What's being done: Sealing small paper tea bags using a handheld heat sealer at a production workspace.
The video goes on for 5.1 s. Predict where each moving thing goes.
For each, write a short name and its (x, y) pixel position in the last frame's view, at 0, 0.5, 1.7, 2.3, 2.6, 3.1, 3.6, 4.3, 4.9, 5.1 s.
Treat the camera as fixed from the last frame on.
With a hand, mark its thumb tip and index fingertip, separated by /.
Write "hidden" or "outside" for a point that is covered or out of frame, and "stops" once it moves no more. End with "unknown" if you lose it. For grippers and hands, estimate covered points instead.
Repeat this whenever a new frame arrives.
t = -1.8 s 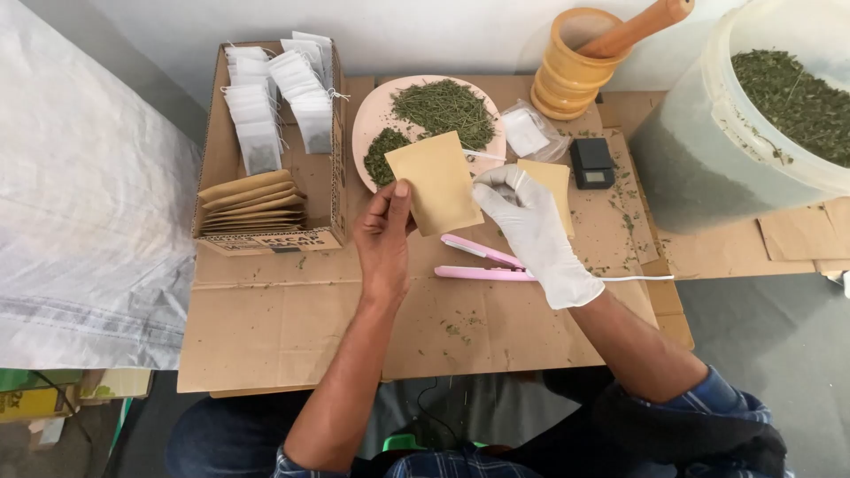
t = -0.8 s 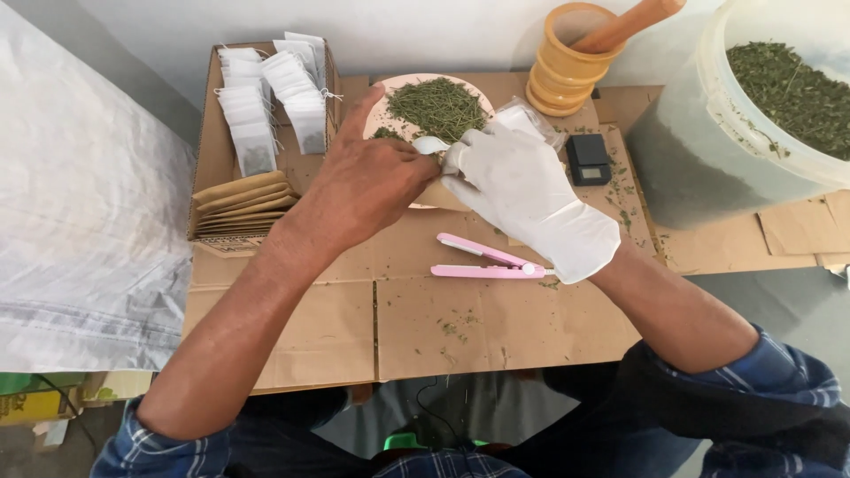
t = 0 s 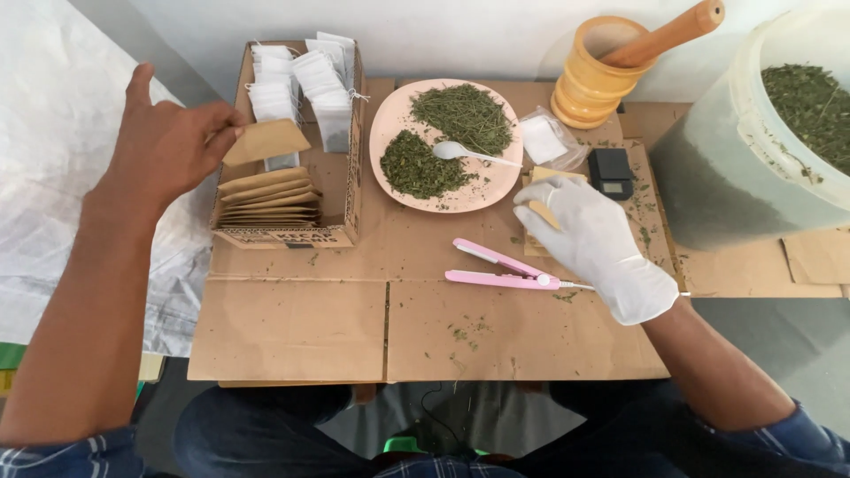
brown kraft paper envelope: (267, 141) (274, 167) stops
pink handheld heat sealer: (505, 270) (505, 270) (497, 269) (518, 264) (646, 235) (627, 248) (628, 259) stops
left hand: (231, 126)/(232, 136) (243, 164)/(249, 171) (403, 237)/(406, 257) (387, 258)/(394, 273) (389, 257)/(395, 273) (391, 272)/(401, 289) (276, 168)/(291, 157) (253, 132)/(264, 106) (291, 141)/(272, 132) (289, 146)/(274, 140)
right hand: (523, 211)/(519, 207) (516, 224)/(511, 226) (501, 272)/(502, 236) (515, 286)/(522, 251) (633, 255)/(658, 241) (608, 265)/(642, 247) (526, 261)/(522, 230) (441, 256)/(431, 248) stops

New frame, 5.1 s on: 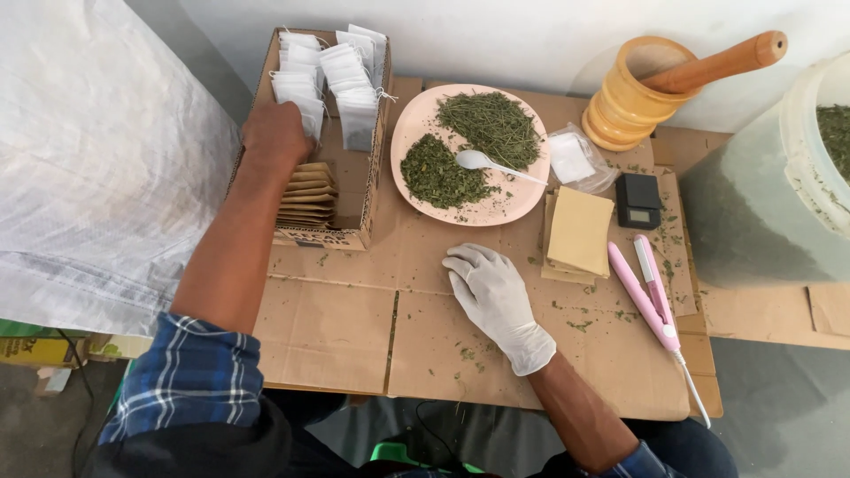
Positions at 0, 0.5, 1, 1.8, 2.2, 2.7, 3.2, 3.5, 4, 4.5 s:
pink handheld heat sealer: (648, 293) (648, 293) (648, 293) (648, 293) (648, 293) (648, 293) (648, 293) (644, 286) (648, 277) (606, 269)
white filled tea bag: hidden (294, 110) (437, 218) (479, 279) (500, 279) (497, 274) (492, 259) (472, 256) (476, 249) (486, 260)
left hand: (308, 141)/(292, 133) (282, 113)/(278, 119) (416, 213)/(421, 218) (466, 260)/(471, 255) (433, 229)/(427, 191) (485, 299)/(475, 232) (482, 263)/(480, 210) (463, 260)/(468, 209) (467, 253)/(472, 204) (476, 267)/(471, 220)
right hand: (453, 273)/(446, 262) (454, 273)/(445, 263) (516, 217)/(508, 192) (496, 260)/(492, 250) (510, 266)/(512, 258) (511, 258)/(508, 255) (538, 249)/(540, 232) (637, 279)/(684, 254) (639, 301)/(671, 284) (601, 294)/(602, 253)

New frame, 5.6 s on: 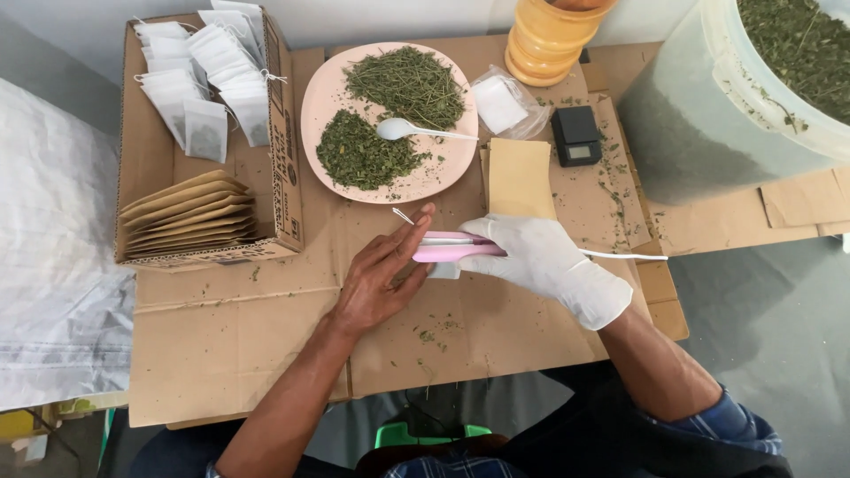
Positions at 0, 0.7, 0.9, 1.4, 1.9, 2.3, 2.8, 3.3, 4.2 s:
left hand: (429, 264)/(431, 219) (431, 260)/(432, 216) (432, 260)/(432, 214) (431, 257)/(428, 210) (431, 258)/(426, 209) (431, 259)/(425, 207) (430, 257)/(422, 206) (426, 257)/(414, 204) (424, 255)/(411, 203)

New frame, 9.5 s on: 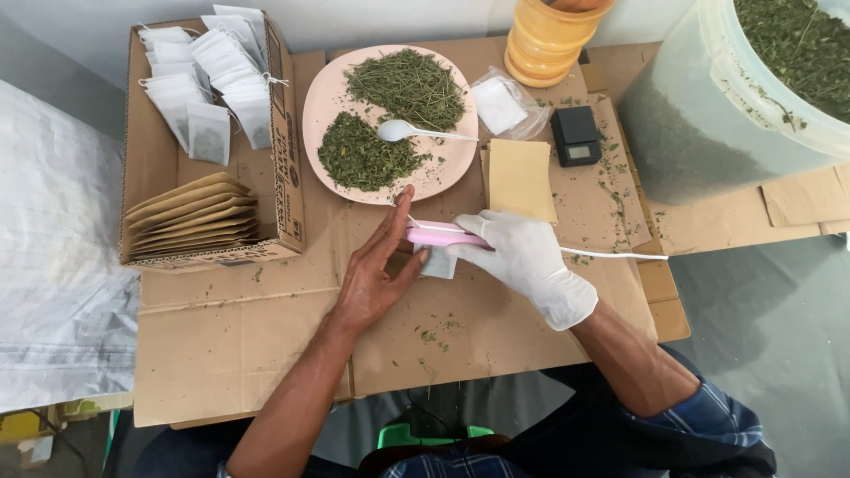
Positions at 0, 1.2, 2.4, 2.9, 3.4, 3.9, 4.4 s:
left hand: (426, 254)/(411, 195) (426, 252)/(409, 194) (425, 257)/(403, 198) (422, 255)/(403, 197) (420, 255)/(402, 198) (418, 253)/(397, 195) (414, 257)/(393, 194)

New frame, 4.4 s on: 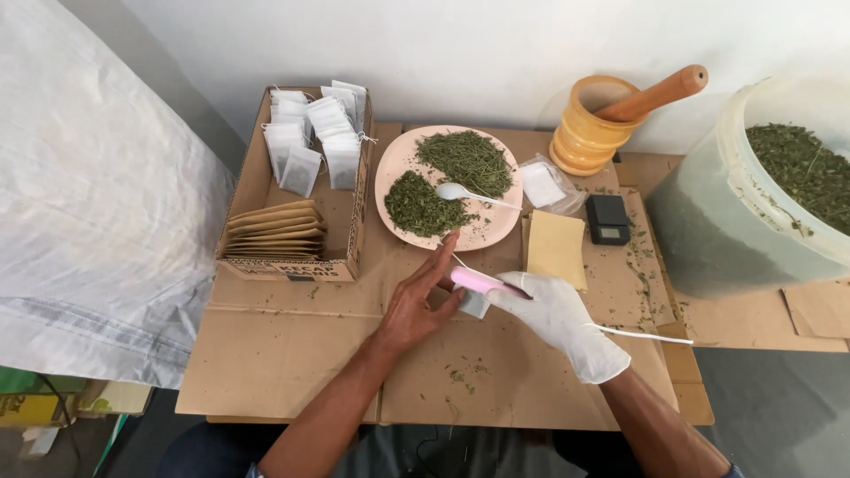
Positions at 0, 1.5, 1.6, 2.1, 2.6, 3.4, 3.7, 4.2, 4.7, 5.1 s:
pink handheld heat sealer: (489, 285) (493, 285) (493, 284) (497, 286) (560, 288) (638, 284) (629, 284) (630, 283) (642, 287) (642, 287)
white filled tea bag: (473, 301) (476, 306) (475, 305) (479, 302) (476, 292) (467, 282) stops
left hand: (460, 293)/(454, 235) (462, 291)/(456, 233) (462, 291)/(457, 234) (462, 292)/(457, 237) (457, 286)/(447, 233) (446, 280)/(429, 225) stops
right hand: (487, 293)/(495, 277) (490, 293)/(497, 279) (489, 294)/(495, 280) (491, 298)/(496, 281) (537, 302)/(544, 269) (617, 301)/(646, 279) (611, 303)/(638, 283) (606, 299)/(639, 278) (552, 290)/(556, 259) (551, 290)/(555, 264)

